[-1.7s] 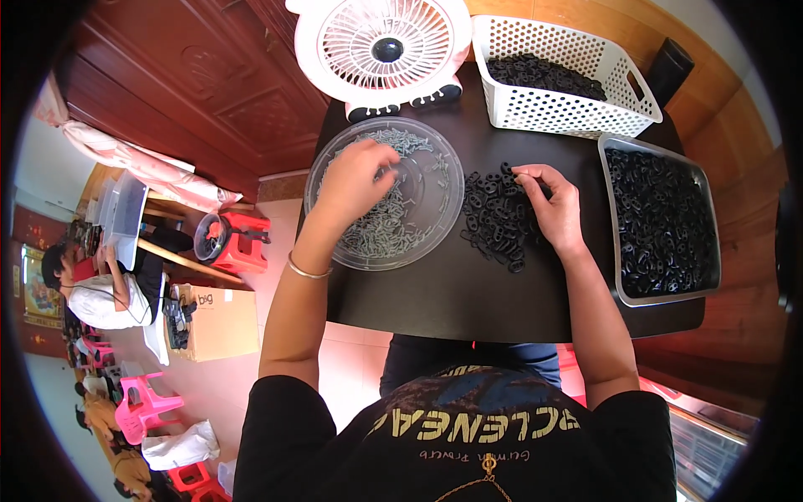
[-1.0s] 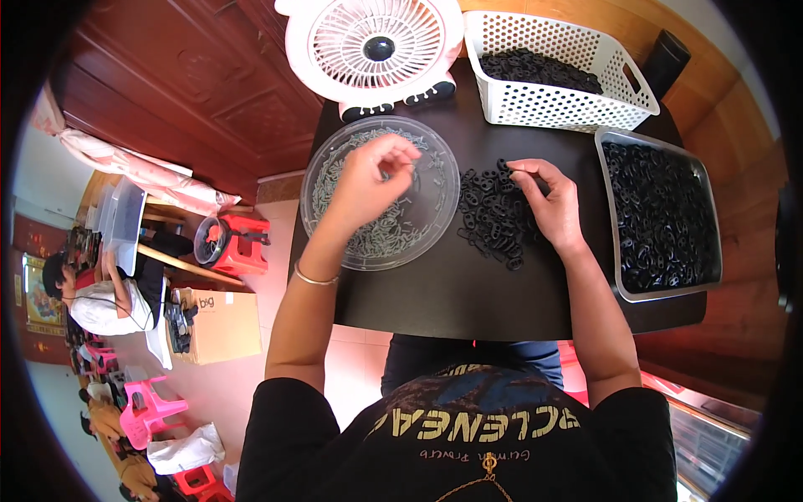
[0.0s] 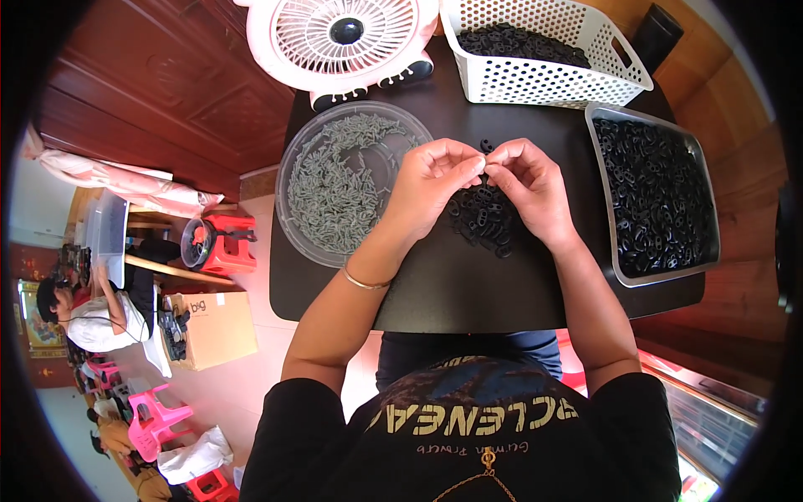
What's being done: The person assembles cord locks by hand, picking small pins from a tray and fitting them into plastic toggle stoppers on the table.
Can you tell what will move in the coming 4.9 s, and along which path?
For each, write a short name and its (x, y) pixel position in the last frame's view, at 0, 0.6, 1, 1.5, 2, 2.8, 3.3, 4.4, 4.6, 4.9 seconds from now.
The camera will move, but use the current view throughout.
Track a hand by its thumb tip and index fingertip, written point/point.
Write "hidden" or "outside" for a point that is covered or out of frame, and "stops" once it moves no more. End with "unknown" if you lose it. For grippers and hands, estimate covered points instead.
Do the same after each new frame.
small grey pin: (484, 161) (450, 146) (456, 154) (461, 161) (477, 172) (474, 167) (478, 172) (478, 171) (500, 150) (508, 145)
black plastic toggle stopper: hidden hidden hidden hidden (486, 169) (486, 167) (483, 169) (483, 169) (506, 149) (515, 143)
left hand: (482, 160)/(483, 156) (448, 141)/(449, 140) (457, 151)/(458, 148) (456, 153)/(456, 150) (473, 172)/(468, 160) (469, 162)/(471, 154) (474, 170)/(475, 168) (472, 172)/(473, 170) (467, 170)/(468, 157) (467, 178)/(477, 153)
right hand: (496, 165)/(494, 158) (504, 179)/(495, 164) (502, 183)/(495, 168) (493, 184)/(486, 174) (496, 170)/(495, 156) (497, 167)/(495, 159) (493, 169)/(492, 162) (492, 171)/(488, 165) (512, 151)/(504, 138) (522, 144)/(514, 131)

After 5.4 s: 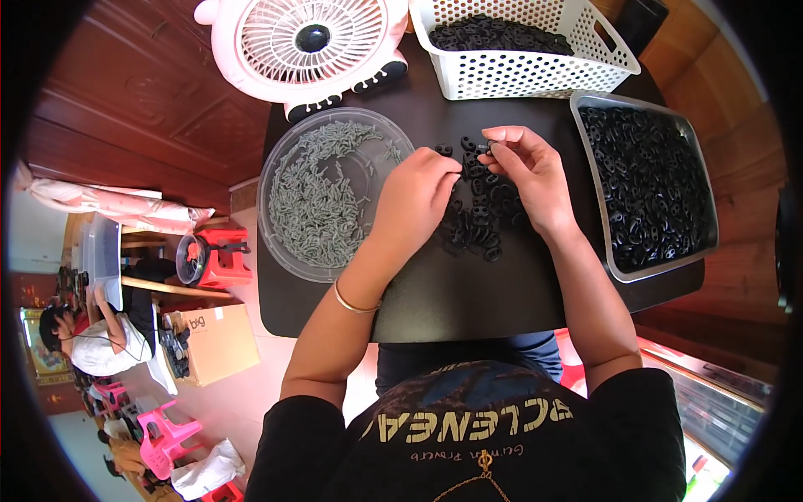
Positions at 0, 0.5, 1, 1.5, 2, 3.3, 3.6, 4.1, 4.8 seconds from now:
small grey pin: (484, 149) (471, 168) (469, 166) (471, 166) (470, 167) hidden hidden hidden hidden
black plastic toggle stopper: (491, 147) (476, 165) (475, 164) (477, 163) (475, 166) stops
left hand: (455, 174)/(458, 165) (447, 164)/(455, 148) (451, 166)/(453, 148) (455, 170)/(456, 152) (452, 167)/(453, 152) (457, 175)/(457, 154) (458, 175)/(459, 156) stops
right hand: (501, 144)/(490, 133) (483, 168)/(476, 154) (484, 166)/(479, 153) (485, 166)/(482, 154) (484, 167)/(481, 155) (481, 169)/(482, 161) stops

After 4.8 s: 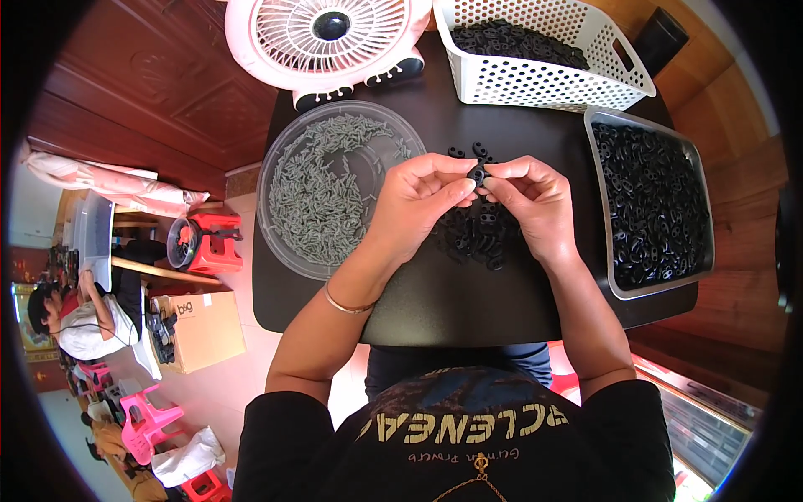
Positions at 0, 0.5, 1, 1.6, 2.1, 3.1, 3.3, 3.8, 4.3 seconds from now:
black plastic toggle stopper: (484, 178) (483, 177) (482, 181) (480, 199) (519, 33) hidden hidden hidden hidden
black plastic toggle stopper: (477, 176) (475, 172) (476, 176) (476, 199) (516, 33) hidden hidden hidden hidden
left hand: (472, 182)/(478, 163) (467, 176)/(473, 160) (466, 175)/(472, 162) (468, 190)/(466, 164) (383, 142)/(379, 130) (374, 163)/(373, 160) (376, 168)/(373, 164) (456, 180)/(459, 170) (466, 181)/(464, 155)
right hand: (495, 178)/(493, 169) (492, 178)/(495, 171) (490, 181)/(491, 170) (478, 211)/(475, 185) (512, 56)/(525, 30) (496, 190)/(490, 182) (499, 205)/(495, 194) (495, 187)/(496, 181) (489, 178)/(488, 169)

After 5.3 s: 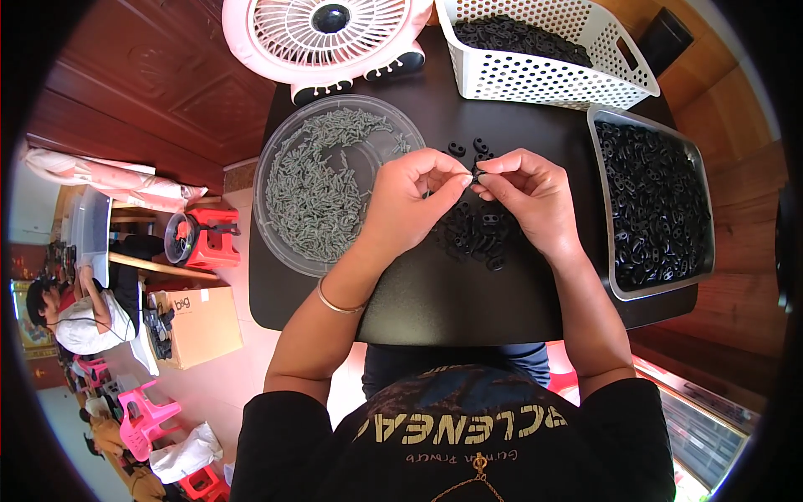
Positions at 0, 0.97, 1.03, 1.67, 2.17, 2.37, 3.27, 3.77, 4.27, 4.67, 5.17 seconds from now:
small grey pin: (472, 177) (464, 172) (464, 169) (497, 151) (494, 153) (494, 150) (480, 175) (479, 170) hidden hidden hidden
black plastic toggle stopper: (477, 173) (472, 170) (471, 169) (505, 151) (500, 152) (502, 149) (487, 173) stops
left hand: (467, 177)/(468, 174) (462, 169)/(464, 173) (462, 169)/(463, 173) (455, 187)/(464, 174) (461, 198)/(464, 188) (460, 199)/(463, 190) (467, 179)/(471, 165) (462, 166)/(462, 154) (466, 171)/(464, 158) (469, 174)/(464, 161) (472, 177)/(467, 164)
right hand: (490, 174)/(486, 166) (490, 179)/(489, 174) (491, 177)/(490, 168) (509, 152)/(502, 142) (505, 152)/(499, 143) (506, 151)/(500, 142) (495, 175)/(490, 164) (493, 172)/(493, 159) (492, 174)/(495, 161) (492, 175)/(496, 163) (492, 175)/(498, 168)

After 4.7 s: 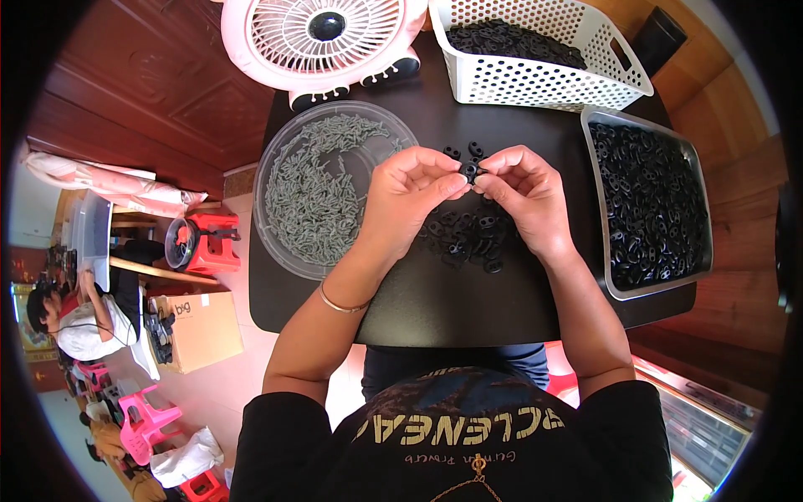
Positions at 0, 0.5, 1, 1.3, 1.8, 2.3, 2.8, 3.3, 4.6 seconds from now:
black plastic toggle stopper: (481, 173) (478, 173) (475, 174) (473, 182) (475, 195) (522, 4) hidden hidden hidden
black plastic toggle stopper: (469, 172) (472, 171) (470, 173) (469, 181) (471, 195) (519, 6) hidden hidden hidden
left hand: (463, 177)/(459, 164) (467, 180)/(462, 168) (462, 176)/(462, 167) (460, 176)/(459, 164) (462, 187)/(451, 169) (355, 138)/(351, 128) (380, 170)/(380, 164) (375, 153)/(379, 139) (385, 196)/(383, 194)
right hand: (486, 178)/(490, 166) (487, 178)/(492, 170) (484, 182)/(488, 163) (475, 199)/(471, 161) (469, 205)/(468, 181) (542, 17)/outside (507, 152)/(504, 130) (499, 163)/(493, 145) (499, 173)/(492, 161)

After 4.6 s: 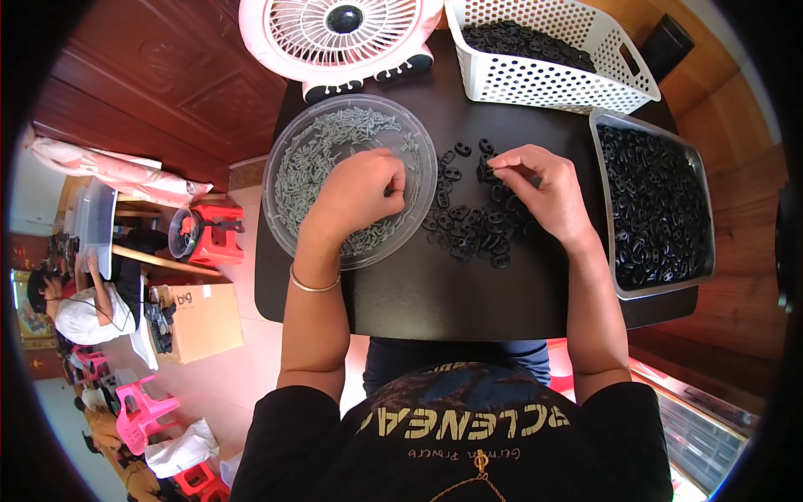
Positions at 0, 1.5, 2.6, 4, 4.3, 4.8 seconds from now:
small grey pin: hidden (446, 158) (477, 175) (476, 171) (489, 157) (498, 149)
black plastic toggle stopper: hidden (462, 192) (483, 167) (482, 166) (495, 153) (505, 145)
left hand: (397, 188)/(394, 186) (441, 156)/(449, 145) (473, 171)/(474, 170) (471, 172)/(472, 166) (472, 173)/(470, 159) (465, 194)/(464, 185)
right hand: (509, 170)/(503, 158) (480, 196)/(477, 180) (496, 163)/(489, 162) (491, 165)/(489, 166) (504, 153)/(500, 155) (514, 145)/(513, 146)

